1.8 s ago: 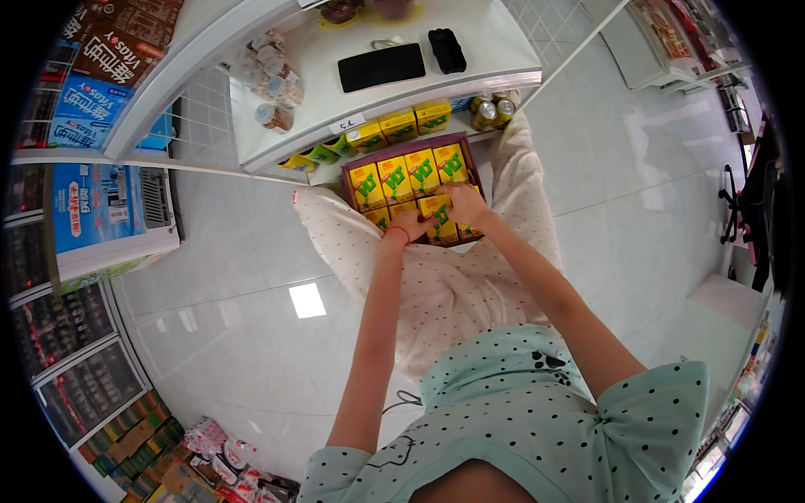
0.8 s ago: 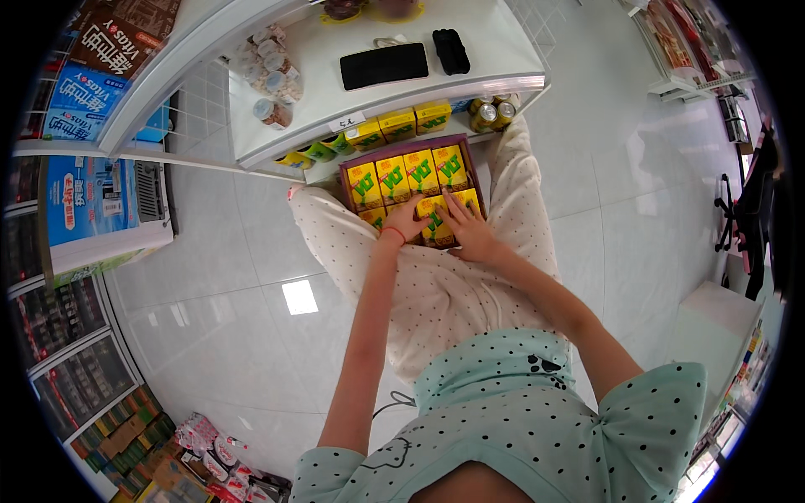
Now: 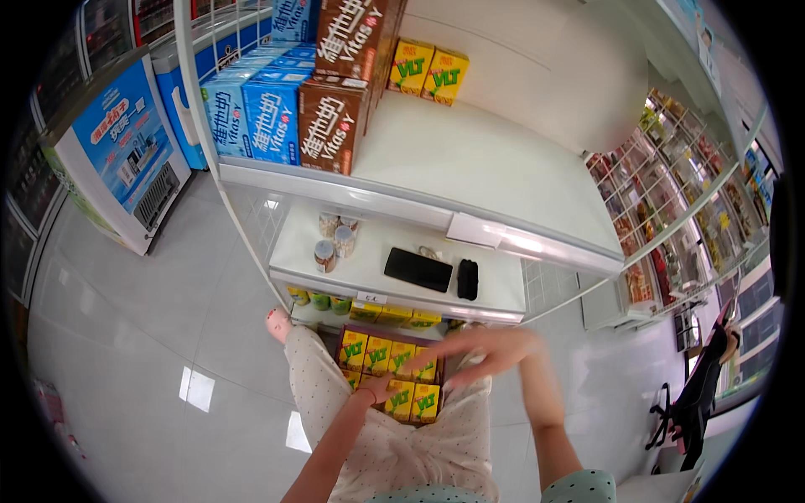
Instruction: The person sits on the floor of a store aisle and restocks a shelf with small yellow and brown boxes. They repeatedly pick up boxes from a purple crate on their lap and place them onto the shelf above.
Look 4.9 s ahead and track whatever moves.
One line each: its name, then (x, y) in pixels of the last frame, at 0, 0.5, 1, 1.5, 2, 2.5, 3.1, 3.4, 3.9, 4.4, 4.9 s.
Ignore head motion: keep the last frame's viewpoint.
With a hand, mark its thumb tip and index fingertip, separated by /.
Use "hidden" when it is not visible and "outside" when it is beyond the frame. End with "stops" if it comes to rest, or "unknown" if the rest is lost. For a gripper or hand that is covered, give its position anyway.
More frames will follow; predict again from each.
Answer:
yellow VLT drink carton: (410, 67) (410, 67) (410, 67) (420, 80) (440, 92) (518, 209) (413, 380) (401, 394) (368, 367) (344, 381) (347, 377)
yellow VLT drink carton: (445, 75) (447, 74) (441, 75) (437, 67) (440, 77) (549, 192) (417, 387) (400, 404) (408, 396) stops
left hand: (399, 391)/(392, 377) (407, 387)/(399, 380) (408, 387)/(401, 378) (407, 386)/(400, 384) (407, 388)/(403, 375) (402, 390)/(397, 371) (386, 392)/(386, 364) (392, 405)/(400, 382) (368, 377)/(362, 361) (345, 387)/(331, 371) (338, 387)/(329, 355)
right hand: (445, 373)/(417, 361) (452, 78)/(447, 38) (429, 81)/(442, 45) (422, 77)/(446, 55) (445, 93)/(461, 68) (559, 212)/(594, 181) (420, 398)/(437, 377) (410, 407)/(420, 389) (406, 407)/(416, 376) (414, 407)/(425, 388) (362, 384)/(365, 364)

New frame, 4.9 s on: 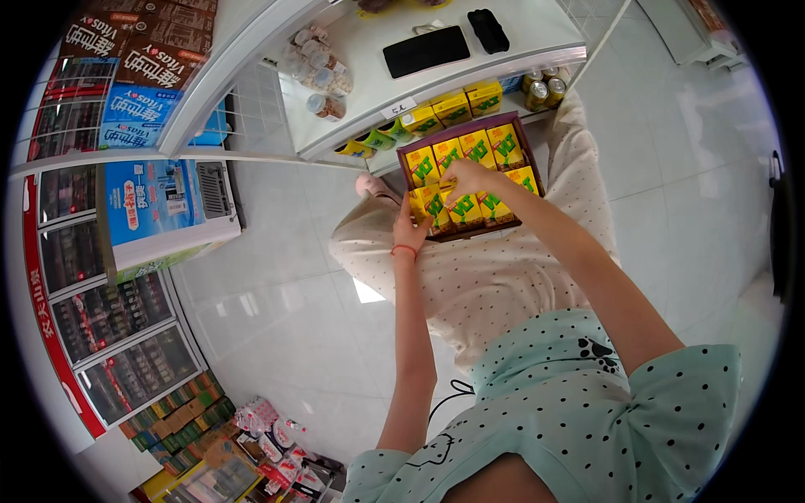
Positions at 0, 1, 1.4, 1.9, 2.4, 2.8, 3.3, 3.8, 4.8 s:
left hand: (430, 220)/(406, 193) (429, 220)/(415, 202) (416, 215)/(411, 207) (420, 218)/(410, 201) (440, 218)/(440, 189) (447, 218)/(442, 185) (453, 205)/(440, 183) (465, 192)/(447, 177) unknown
right hand: (448, 205)/(442, 182) (441, 236)/(424, 185) (432, 225)/(412, 177) (437, 225)/(430, 186) (465, 215)/(468, 175) (479, 216)/(490, 167) (499, 206)/(501, 164) (465, 156)/(462, 131) unknown

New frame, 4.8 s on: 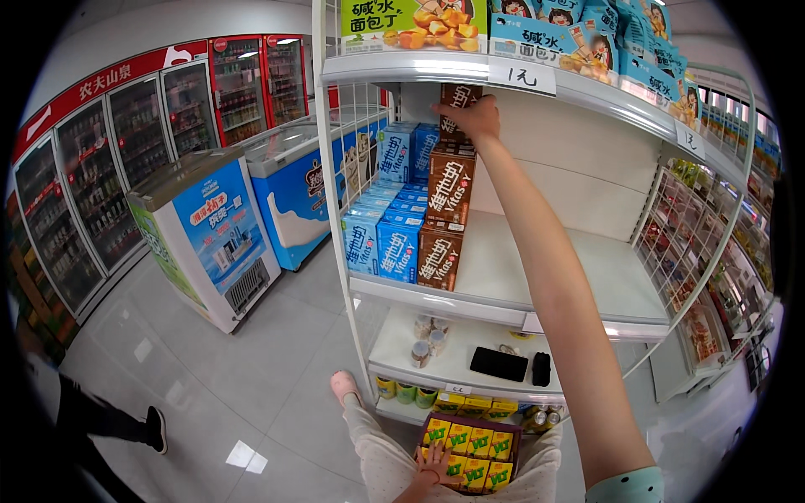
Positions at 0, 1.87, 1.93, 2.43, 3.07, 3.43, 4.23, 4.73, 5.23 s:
brown Vitasoy drink carton: (459, 108) (464, 116) (466, 115) (505, 121) (622, 350) (514, 472) (488, 468) (509, 436) (504, 440)
brown Vitasoy drink carton: hidden hidden hidden hidden (607, 317) (498, 465) (457, 463) (451, 461) (450, 462)
right hand: (434, 110)/(482, 103) (462, 117)/(465, 112) (463, 115)/(467, 112) (505, 121)/(506, 118) (609, 366)/(622, 311) (513, 473)/(517, 459) (472, 476)/(499, 452) (491, 446)/(522, 425) (490, 451)/(523, 423)

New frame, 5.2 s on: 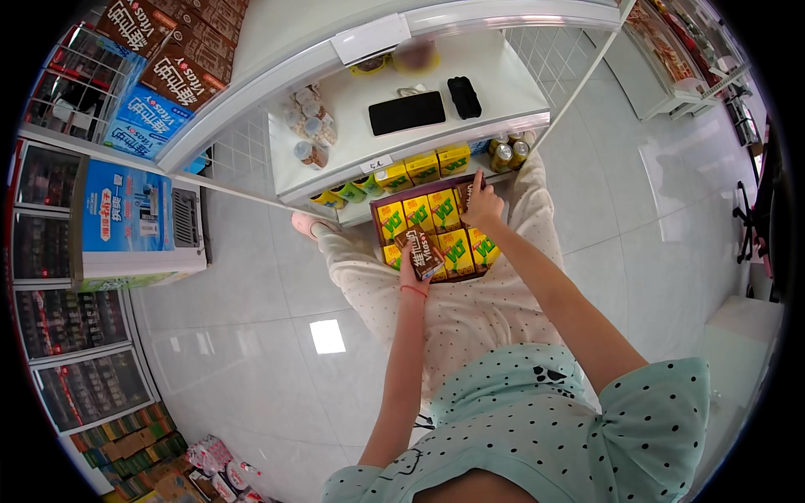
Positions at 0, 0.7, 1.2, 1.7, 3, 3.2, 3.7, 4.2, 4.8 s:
brown Vitasoy drink carton: (421, 253) (427, 237) (444, 204) stops
left hand: (410, 242)/(420, 238) (398, 237)/(429, 233) (395, 244)/(421, 237) (398, 244)/(421, 237) (458, 262)/(445, 232) (458, 264)/(446, 233) (473, 268)/(434, 232) unknown
right hand: (464, 216)/(483, 170) (425, 257)/(443, 212) (434, 222)/(457, 183) (434, 223)/(457, 184) (462, 254)/(464, 218) (466, 259)/(467, 223) (457, 263)/(458, 248) outside outside

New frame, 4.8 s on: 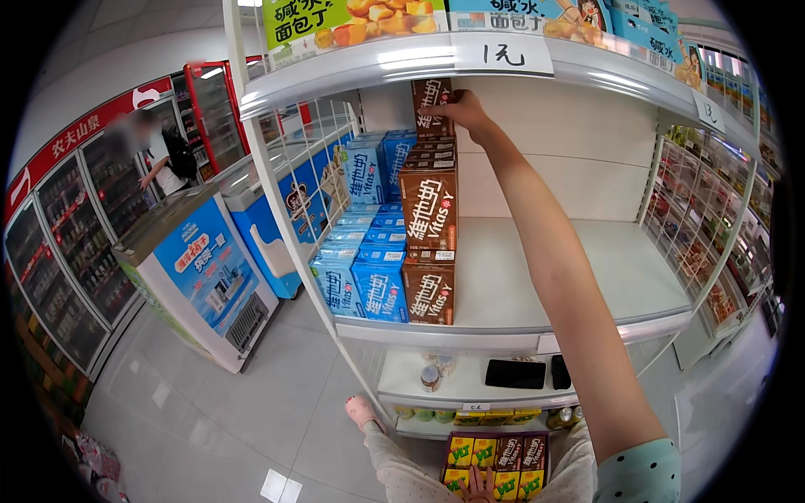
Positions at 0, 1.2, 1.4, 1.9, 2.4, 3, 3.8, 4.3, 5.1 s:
brown Vitasoy drink carton: (434, 107) (444, 106) (465, 106) (582, 165) (607, 430) (499, 485) (508, 488) stops
brown Vitasoy drink carton: hidden hidden hidden (550, 146) (593, 405) (502, 470) (512, 473) (498, 475) (476, 451)
right hand: (423, 112)/(437, 104) (436, 109)/(446, 101) (458, 109)/(465, 98) (576, 167)/(572, 149) (596, 452)/(613, 388) (495, 495)/(514, 462) (498, 496)/(526, 470) (500, 498)/(525, 470) (494, 499)/(517, 474)

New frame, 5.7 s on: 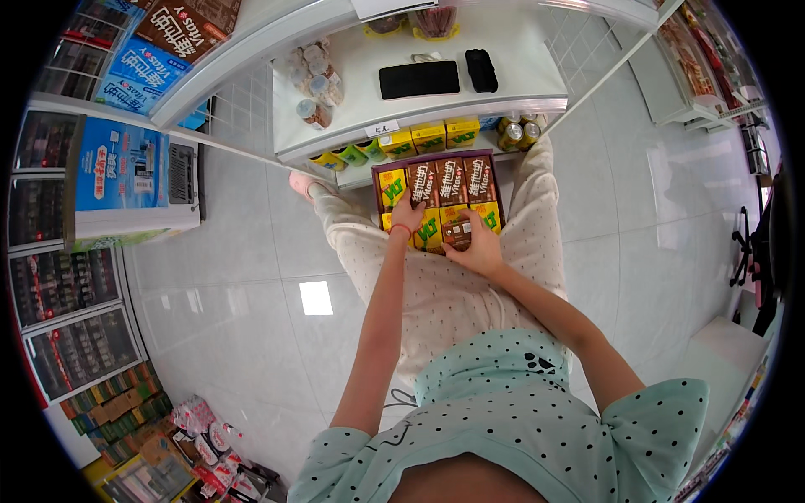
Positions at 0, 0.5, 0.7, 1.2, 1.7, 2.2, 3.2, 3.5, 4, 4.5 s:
brown Vitasoy drink carton: (457, 233) (461, 234) (463, 234) (387, 191) (397, 188) stops
left hand: (421, 202)/(410, 189) (456, 249)/(450, 223) (458, 245)/(449, 222) (379, 189)/(371, 184) (392, 185)/(380, 191) (396, 194)/(379, 178) (445, 222)/(399, 188) (447, 222)/(403, 187) unknown
right hand: (446, 247)/(463, 212) (467, 244)/(470, 217) (467, 242)/(470, 216) (464, 259)/(471, 210) (462, 262)/(470, 211) (462, 262)/(470, 211) (463, 251)/(472, 212) (354, 128)/(308, 103) unknown

